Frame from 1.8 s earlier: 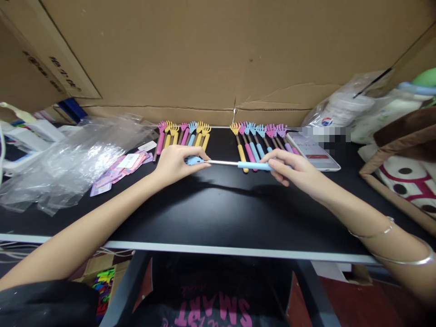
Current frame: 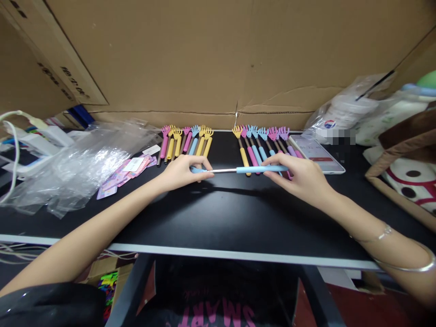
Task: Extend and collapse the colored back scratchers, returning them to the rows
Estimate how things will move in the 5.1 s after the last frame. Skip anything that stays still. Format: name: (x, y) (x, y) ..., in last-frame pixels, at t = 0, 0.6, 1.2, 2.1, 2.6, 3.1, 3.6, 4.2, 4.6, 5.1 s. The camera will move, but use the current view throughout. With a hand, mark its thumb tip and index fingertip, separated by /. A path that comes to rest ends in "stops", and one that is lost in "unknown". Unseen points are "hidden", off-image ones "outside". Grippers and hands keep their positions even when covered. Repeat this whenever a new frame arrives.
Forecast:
left hand: (215, 175)/(209, 176) (213, 170)/(207, 170) (215, 171)/(210, 171) (212, 169)/(205, 168) (213, 171)/(206, 168) (213, 169)/(206, 167) (211, 168)/(205, 166) (214, 170)/(207, 170) stops
right hand: (266, 172)/(265, 168) (261, 173)/(266, 175) (262, 171)/(267, 181) (265, 177)/(266, 179) (266, 174)/(270, 184) (265, 169)/(265, 179) (269, 170)/(263, 170) (266, 175)/(267, 177) (264, 171)/(273, 182) (266, 167)/(263, 174)

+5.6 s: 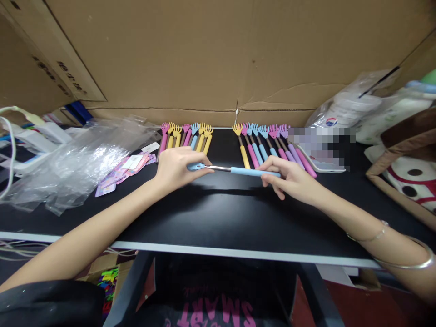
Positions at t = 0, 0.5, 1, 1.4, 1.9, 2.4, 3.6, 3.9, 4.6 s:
light blue telescopic back scratcher: (232, 170) (232, 174) (232, 168) (237, 163) (238, 161) (232, 165) (239, 165) (237, 160) (234, 166)
left hand: (214, 168)/(205, 167) (218, 172)/(208, 169) (215, 165)/(209, 163) (206, 156)/(206, 148) (209, 162)/(203, 161) (206, 162)/(199, 160) (214, 164)/(206, 162) (211, 159)/(203, 158) (209, 162)/(199, 160)
right hand: (260, 175)/(262, 175) (257, 175)/(263, 181) (260, 168)/(264, 176) (270, 160)/(272, 169) (272, 163)/(271, 162) (265, 172)/(267, 172) (268, 160)/(277, 172) (270, 163)/(270, 161) (266, 173)/(271, 175)

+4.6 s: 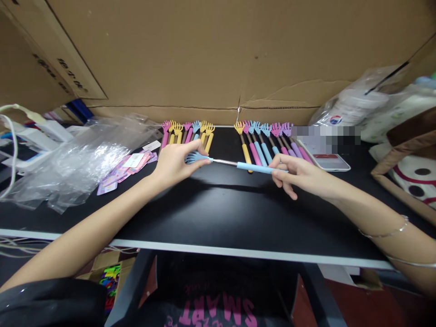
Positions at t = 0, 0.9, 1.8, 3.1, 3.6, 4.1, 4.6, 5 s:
light blue telescopic back scratcher: (237, 164) (241, 162) (243, 166) (245, 166) (244, 168) (244, 165) (247, 162) (244, 171)
left hand: (211, 161)/(201, 159) (213, 161)/(207, 158) (214, 164)/(207, 162) (215, 170)/(211, 165) (213, 169)/(210, 165) (214, 162)/(212, 162) (215, 161)/(212, 159) (217, 174)/(215, 166)
right hand: (270, 173)/(274, 174) (273, 158)/(275, 165) (269, 169)/(275, 171) (267, 171)/(276, 168) (268, 171)/(276, 173) (267, 168)/(272, 170) (275, 167)/(274, 163) (270, 175)/(269, 172)

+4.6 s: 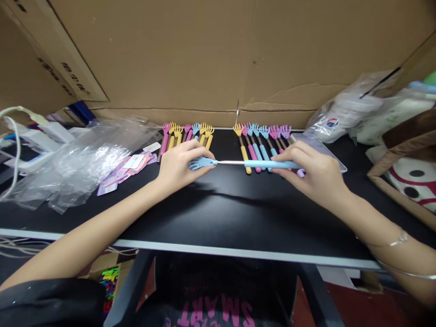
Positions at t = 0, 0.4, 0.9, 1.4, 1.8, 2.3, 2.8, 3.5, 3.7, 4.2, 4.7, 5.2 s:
light blue telescopic back scratcher: (245, 163) (242, 172) (239, 180) (242, 180) (242, 180) (243, 181) (244, 181) (245, 181) (245, 180) (246, 181) (246, 177) (251, 176)
left hand: (213, 162)/(211, 160) (216, 175)/(214, 167) (214, 181)/(213, 174) (209, 184)/(207, 172) (206, 181)/(206, 173) (207, 183)/(205, 174) (207, 181)/(207, 172) (208, 182)/(209, 173) (208, 182)/(209, 173) (207, 181)/(209, 174) (207, 177)/(210, 168) (216, 184)/(215, 172)
right hand: (272, 168)/(272, 164) (268, 176)/(267, 173) (266, 182)/(265, 180) (269, 183)/(267, 180) (270, 183)/(267, 179) (270, 183)/(270, 181) (272, 184)/(270, 183) (270, 184)/(266, 182) (270, 184)/(267, 183) (270, 184)/(266, 182) (271, 182)/(262, 178) (267, 179)/(264, 175)

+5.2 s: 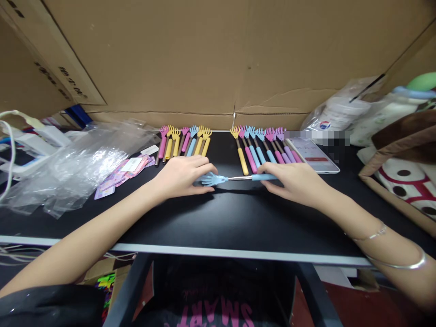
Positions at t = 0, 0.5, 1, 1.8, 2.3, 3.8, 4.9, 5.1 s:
light blue telescopic back scratcher: (248, 177) (248, 180) (245, 177) (242, 161) (243, 151) (249, 156) (248, 151) (243, 154)
left hand: (213, 186)/(212, 174) (217, 182)/(218, 174) (230, 177)/(221, 176) (233, 161)/(224, 163) (216, 152)/(206, 154) (185, 162)/(172, 168) (189, 151)/(187, 153) (203, 157)/(199, 159)
right hand: (263, 180)/(260, 176) (254, 182)/(253, 180) (249, 178)/(247, 175) (247, 162)/(253, 166) (265, 154)/(270, 158) unknown

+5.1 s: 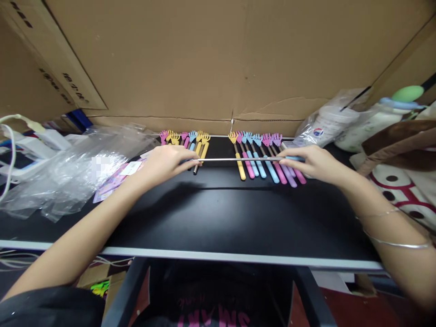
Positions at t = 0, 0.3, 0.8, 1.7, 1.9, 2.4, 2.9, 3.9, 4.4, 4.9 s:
light blue telescopic back scratcher: (240, 159) (238, 170) (238, 159) (240, 166) (240, 157) (246, 157) (250, 152) (240, 168) (243, 149) (249, 144)
left hand: (201, 162)/(197, 163) (215, 171)/(210, 172) (201, 161)/(198, 154) (208, 168)/(204, 162) (196, 159)/(192, 151) (190, 159)/(187, 152) (179, 153)/(175, 147) (212, 171)/(209, 165) (180, 151)/(175, 144) (161, 146)/(158, 141)
right hand: (276, 163)/(273, 164) (255, 172)/(252, 172) (270, 165)/(267, 163) (261, 171)/(260, 168) (278, 162)/(275, 161) (301, 164)/(298, 169) (319, 157)/(317, 159) (259, 174)/(256, 174) (304, 154)/(297, 154) (332, 153)/(324, 152)

